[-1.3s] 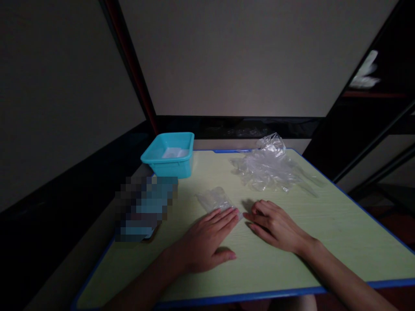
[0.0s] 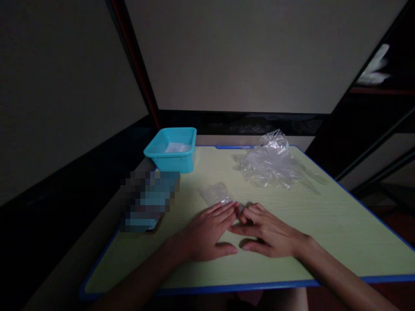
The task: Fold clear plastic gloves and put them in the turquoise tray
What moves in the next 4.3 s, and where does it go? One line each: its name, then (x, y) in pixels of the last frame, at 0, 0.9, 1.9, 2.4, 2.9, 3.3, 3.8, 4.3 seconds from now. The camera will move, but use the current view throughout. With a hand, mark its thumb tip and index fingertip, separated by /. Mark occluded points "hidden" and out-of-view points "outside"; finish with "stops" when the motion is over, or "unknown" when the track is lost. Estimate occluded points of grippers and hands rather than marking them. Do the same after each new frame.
folded clear plastic glove: (219, 199) (219, 199) (222, 202) (224, 205) (223, 205) (225, 208) stops
left hand: (236, 255)/(241, 216) (236, 256)/(244, 216) (231, 229)/(236, 204) (216, 200)/(218, 182) (230, 224)/(236, 200) (229, 219)/(232, 193) (232, 219)/(236, 193) (224, 206)/(226, 186)
right hand: (244, 251)/(230, 232) (253, 225)/(244, 213) (251, 227)/(242, 215) stops

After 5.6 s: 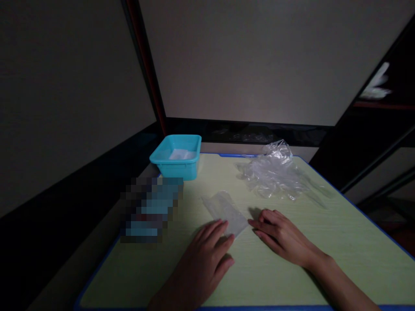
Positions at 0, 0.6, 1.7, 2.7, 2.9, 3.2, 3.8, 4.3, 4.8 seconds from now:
folded clear plastic glove: (226, 213) (227, 214) (224, 221) (225, 223) (225, 224) (227, 225) (229, 226) (226, 222) (225, 223)
left hand: (228, 260)/(237, 240) (225, 254)/(235, 230) (220, 249)/(226, 244) (218, 244)/(227, 247) (217, 245)/(229, 245) (216, 243)/(225, 249) (213, 241)/(215, 212) (215, 235)/(201, 201) (215, 235)/(203, 203)
right hand: (257, 233)/(247, 224) (256, 237)/(247, 227) (245, 245)/(248, 251) (240, 248)/(233, 236) (241, 245)/(231, 236) (242, 234)/(240, 237) (240, 227)/(249, 236) (236, 218)/(237, 206) (238, 219)/(237, 206)

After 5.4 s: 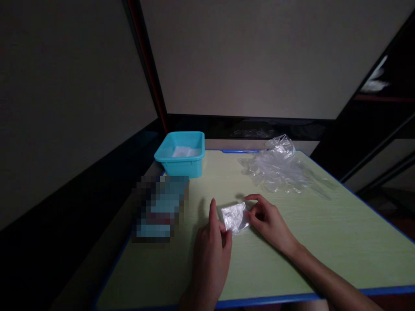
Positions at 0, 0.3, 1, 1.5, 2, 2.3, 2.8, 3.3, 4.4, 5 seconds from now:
folded clear plastic glove: (234, 218) (234, 217) (231, 219) (231, 219) (233, 221) (232, 222) (231, 223) (232, 223) (233, 222) (227, 226)
left hand: (227, 231)/(214, 200) (228, 228)/(213, 200) (225, 229)/(210, 200) (223, 230)/(211, 202) (237, 246)/(235, 217) (244, 259)/(235, 222) (244, 260)/(234, 222) (242, 258)/(233, 221) (223, 232)/(225, 233) (219, 226)/(218, 232)
right hand: (248, 213)/(245, 203) (247, 212)/(245, 203) (231, 258)/(222, 215) unknown

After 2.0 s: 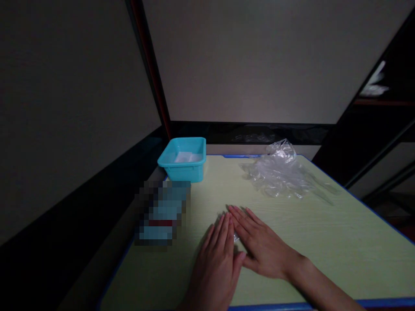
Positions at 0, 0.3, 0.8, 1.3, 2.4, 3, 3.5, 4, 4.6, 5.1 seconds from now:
folded clear plastic glove: (233, 226) (232, 227) (231, 228) (233, 228) (233, 227) (227, 230) stops
left hand: (237, 251)/(235, 222) (244, 265)/(235, 227) (244, 266)/(234, 227) (242, 263)/(233, 225) (222, 237)/(225, 238) (219, 231)/(218, 237) (219, 230)/(216, 222) (220, 234)/(224, 232) (220, 237)/(223, 220) (217, 235)/(220, 217)
right hand: (234, 257)/(225, 218) (233, 262)/(227, 217) (233, 262)/(226, 219) (236, 255)/(231, 217) (237, 221)/(238, 226) (229, 229)/(224, 220) (229, 228)/(222, 212) (228, 230)/(222, 214) (229, 232)/(222, 213) (228, 233)/(221, 218)

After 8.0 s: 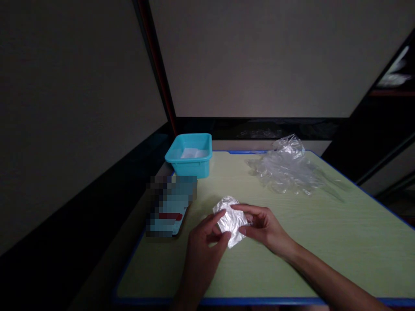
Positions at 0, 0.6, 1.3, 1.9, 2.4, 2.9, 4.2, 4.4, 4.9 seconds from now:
folded clear plastic glove: (231, 220) (232, 219) (239, 207) (239, 176) (204, 133) (194, 142) (197, 138) (195, 140) (190, 151)
left hand: (229, 232)/(227, 211) (226, 227)/(219, 207) (212, 203)/(212, 188) (198, 184)/(201, 163) (199, 194)/(201, 170) stops
right hand: (239, 232)/(231, 209) (241, 234)/(233, 211) (242, 218)/(238, 204) (240, 181)/(236, 174) (207, 133)/(202, 127) (196, 139)/(190, 126) (199, 136)/(195, 123) (198, 137)/(195, 115) (199, 150)/(184, 147)

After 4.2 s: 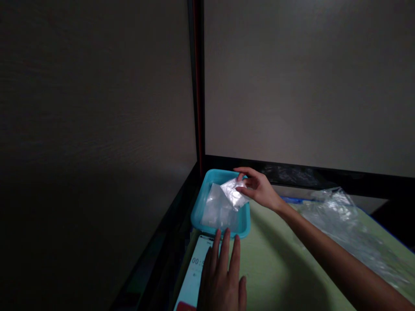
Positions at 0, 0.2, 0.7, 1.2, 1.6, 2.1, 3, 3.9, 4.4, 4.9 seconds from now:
folded clear plastic glove: (235, 192) (232, 193) (222, 204) (219, 210) (218, 210) (225, 204) stops
left hand: (233, 275)/(240, 238) (233, 275)/(239, 237) (232, 276)/(239, 240) (232, 278)/(240, 241) (233, 280)/(240, 241) (231, 275)/(240, 238) (251, 257)/(259, 229) outside outside outside
right hand: (237, 189)/(233, 171) (236, 191)/(233, 162) (233, 203)/(215, 196) (230, 218)/(213, 218) (231, 215)/(226, 219) (242, 203)/(233, 206) outside (322, 254)/(319, 236) (330, 247)/(338, 225) (359, 235)/(334, 226)

